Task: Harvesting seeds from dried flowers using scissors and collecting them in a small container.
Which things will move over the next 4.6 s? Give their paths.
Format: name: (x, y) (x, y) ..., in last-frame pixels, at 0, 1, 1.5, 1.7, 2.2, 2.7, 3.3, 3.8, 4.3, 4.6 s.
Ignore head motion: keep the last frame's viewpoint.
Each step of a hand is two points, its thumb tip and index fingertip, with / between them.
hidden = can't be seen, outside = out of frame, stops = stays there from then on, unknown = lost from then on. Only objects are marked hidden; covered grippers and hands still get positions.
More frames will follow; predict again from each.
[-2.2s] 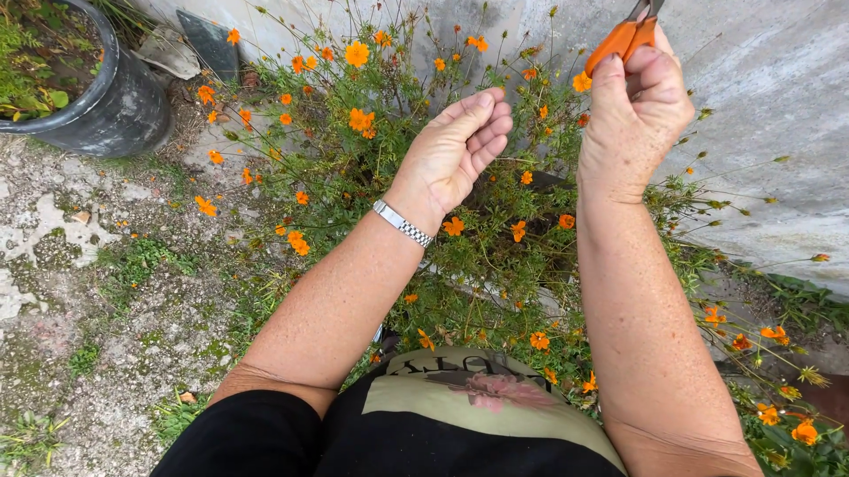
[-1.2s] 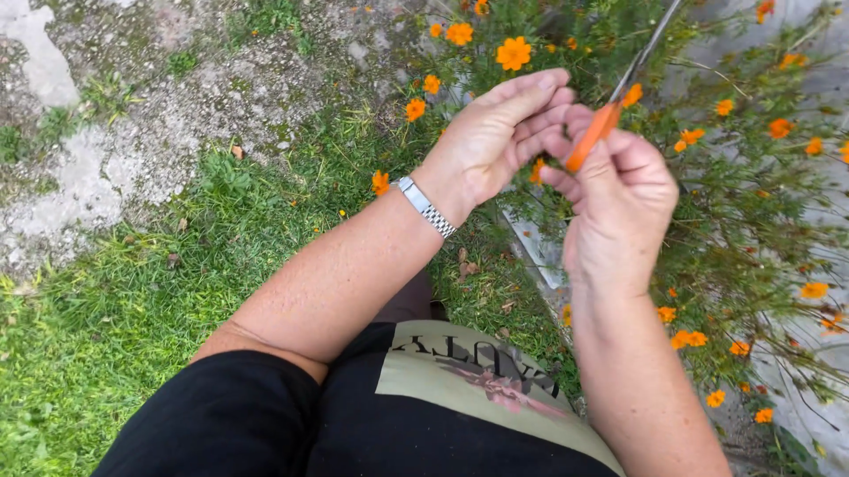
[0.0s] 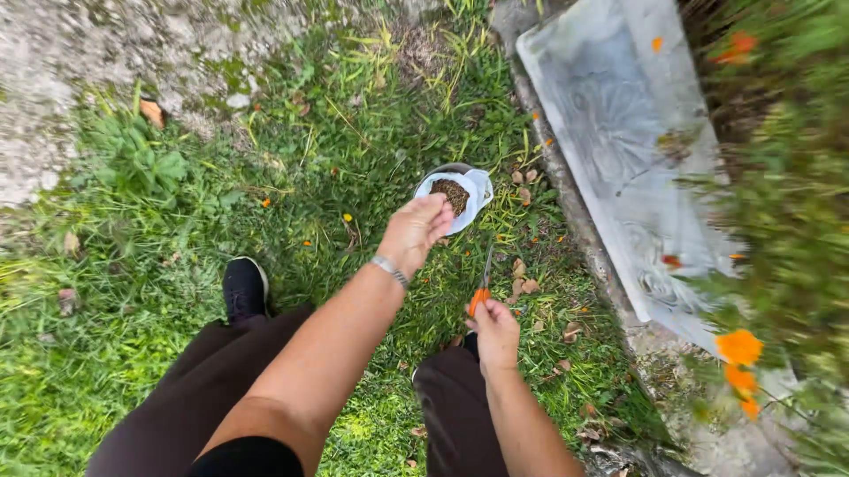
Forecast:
orange-handled scissors: (483, 288) (462, 239) (459, 250) (456, 287) outside hidden hidden hidden hidden hidden
left hand: (439, 198)/(440, 196) (457, 197)/(456, 193) (457, 204)/(456, 203) (460, 222)/(467, 212) (770, 413)/(758, 308) unknown
right hand: (478, 304)/(478, 302) (459, 251)/(458, 255) (460, 271)/(456, 273) (459, 315)/(454, 314) outside unknown

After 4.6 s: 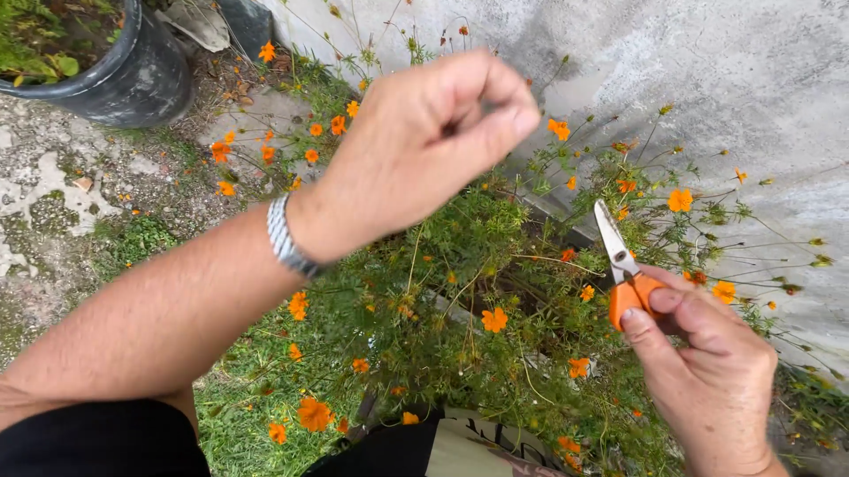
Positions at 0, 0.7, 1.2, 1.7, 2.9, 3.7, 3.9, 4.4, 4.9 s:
orange-handled scissors: (626, 272) (639, 120) (526, 90) (460, 104) (528, 39) (550, 131) (589, 98) (591, 48) (572, 77)
spiky dried seed head on a stem: hidden (447, 11) (453, 28) (469, 12) outside (437, 131) (462, 147) (501, 189) hidden
left hand: (521, 123)/(513, 128) (439, 19)/(419, 22) (428, 40)/(422, 42) (454, 36)/(451, 38) outside (485, 156)/(493, 153) (510, 175)/(518, 157) (429, 193)/(508, 185) (497, 213)/(529, 217)
right hand: (633, 317)/(647, 304) (665, 153)/(672, 152) (548, 113)/(566, 124) (471, 112)/(492, 126) (542, 73)/(548, 83) (528, 169)/(568, 138) (581, 162)/(608, 109) (625, 134)/(635, 59) (617, 151)/(607, 96)

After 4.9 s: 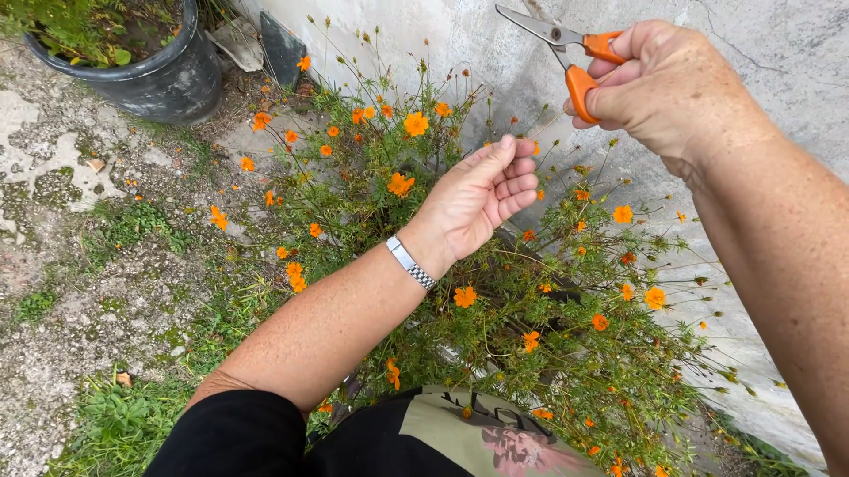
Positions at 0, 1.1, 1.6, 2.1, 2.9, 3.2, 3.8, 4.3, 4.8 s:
orange-handled scissors: (566, 44) (576, 69) (600, 90) (621, 108) (375, 403) (384, 405) (338, 438) (332, 425) (340, 422)
left hand: (505, 141)/(528, 149) (516, 158)/(530, 160) (481, 155)/(499, 157) (399, 169)/(418, 166) (234, 299)/(250, 290) (191, 339)/(203, 330) (214, 367)/(222, 360) (272, 338)/(277, 338) (278, 352)/(278, 357)

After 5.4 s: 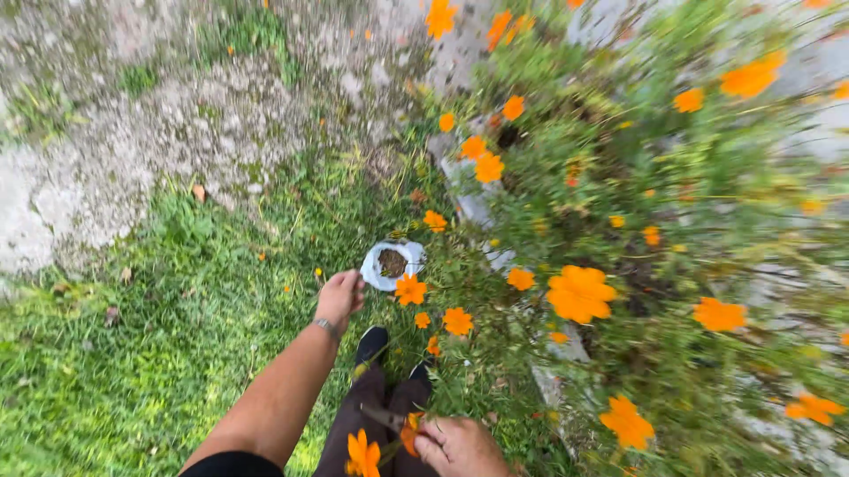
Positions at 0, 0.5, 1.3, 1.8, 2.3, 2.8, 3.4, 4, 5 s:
orange-handled scissors: (402, 425) outside outside (749, 462) (584, 302) (537, 248) (527, 230) (523, 234) (542, 271)
left hand: (354, 273)/(360, 273) (353, 281)/(363, 282) (386, 200)/(400, 208) (428, 222)/(430, 224) (416, 228)/(420, 230) (412, 215)/(415, 213) (489, 209)/(487, 198) (502, 202)/(497, 188) (519, 236)/(514, 235)
right hand: (420, 445)/(434, 445) outside outside outside (644, 331)/(656, 352) (545, 271)/(583, 273) (532, 244)/(560, 245) (531, 248)/(554, 254) (548, 288)/(574, 295)

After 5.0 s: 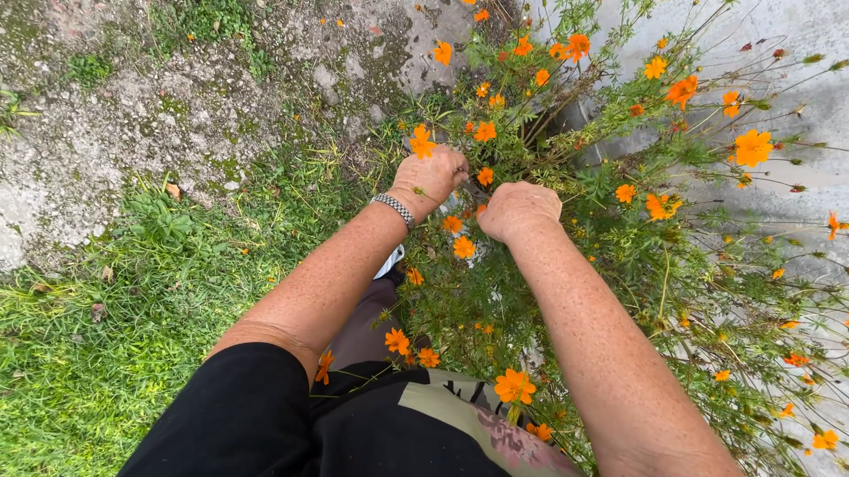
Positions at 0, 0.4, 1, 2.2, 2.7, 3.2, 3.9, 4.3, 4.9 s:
orange-handled scissors: (480, 200) (477, 191) (460, 210) (461, 204) (471, 274) (620, 391) (601, 455) (600, 449) (583, 442)
left hand: (464, 175)/(459, 174) (459, 162)/(456, 161) (314, 168)/(331, 174) (381, 183)/(386, 185) (305, 206)/(301, 213) (349, 192)/(327, 161) (395, 166)/(377, 142) (403, 169)/(389, 150) (415, 167)/(404, 151)
right hand: (485, 213)/(510, 217) (484, 206)/(503, 210) (458, 227)/(481, 221) (476, 219)/(494, 221) (495, 288)/(500, 289) (645, 431)/(670, 424) outside (644, 476)/(682, 476) (630, 468)/(664, 467)

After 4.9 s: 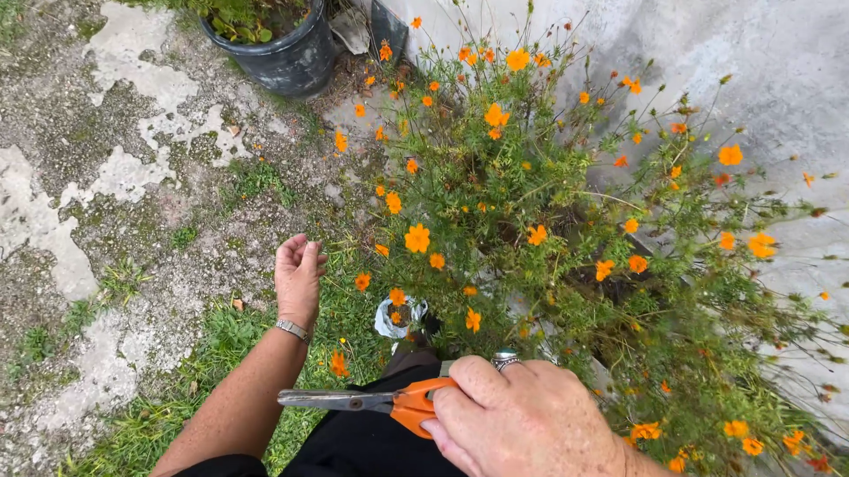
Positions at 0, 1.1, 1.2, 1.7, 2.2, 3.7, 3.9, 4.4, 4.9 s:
orange-handled scissors: (382, 401) (455, 103) (450, 101) (436, 100) (437, 103) (668, 259) (704, 295) (736, 184) (685, 134)
thin dried flower stalk: hidden hidden hidden (420, 96) (422, 96) (692, 153) hidden hidden hidden
left hand: (314, 247)/(307, 239) (386, 77)/(376, 72) (404, 76)/(386, 70) (404, 91)/(391, 93) (408, 88)/(396, 93) (671, 138)/(623, 138) (710, 213)/(748, 197) (611, 315)/(634, 283) (490, 307)/(499, 279)
right hand: (438, 422)/(459, 411) (492, 116)/(497, 107) (491, 114)/(491, 107) (469, 125)/(476, 107) (469, 129)/(470, 122) (697, 291)/(726, 288) (727, 325)/(765, 340) (753, 200)/(799, 234) (712, 148)/(732, 138)

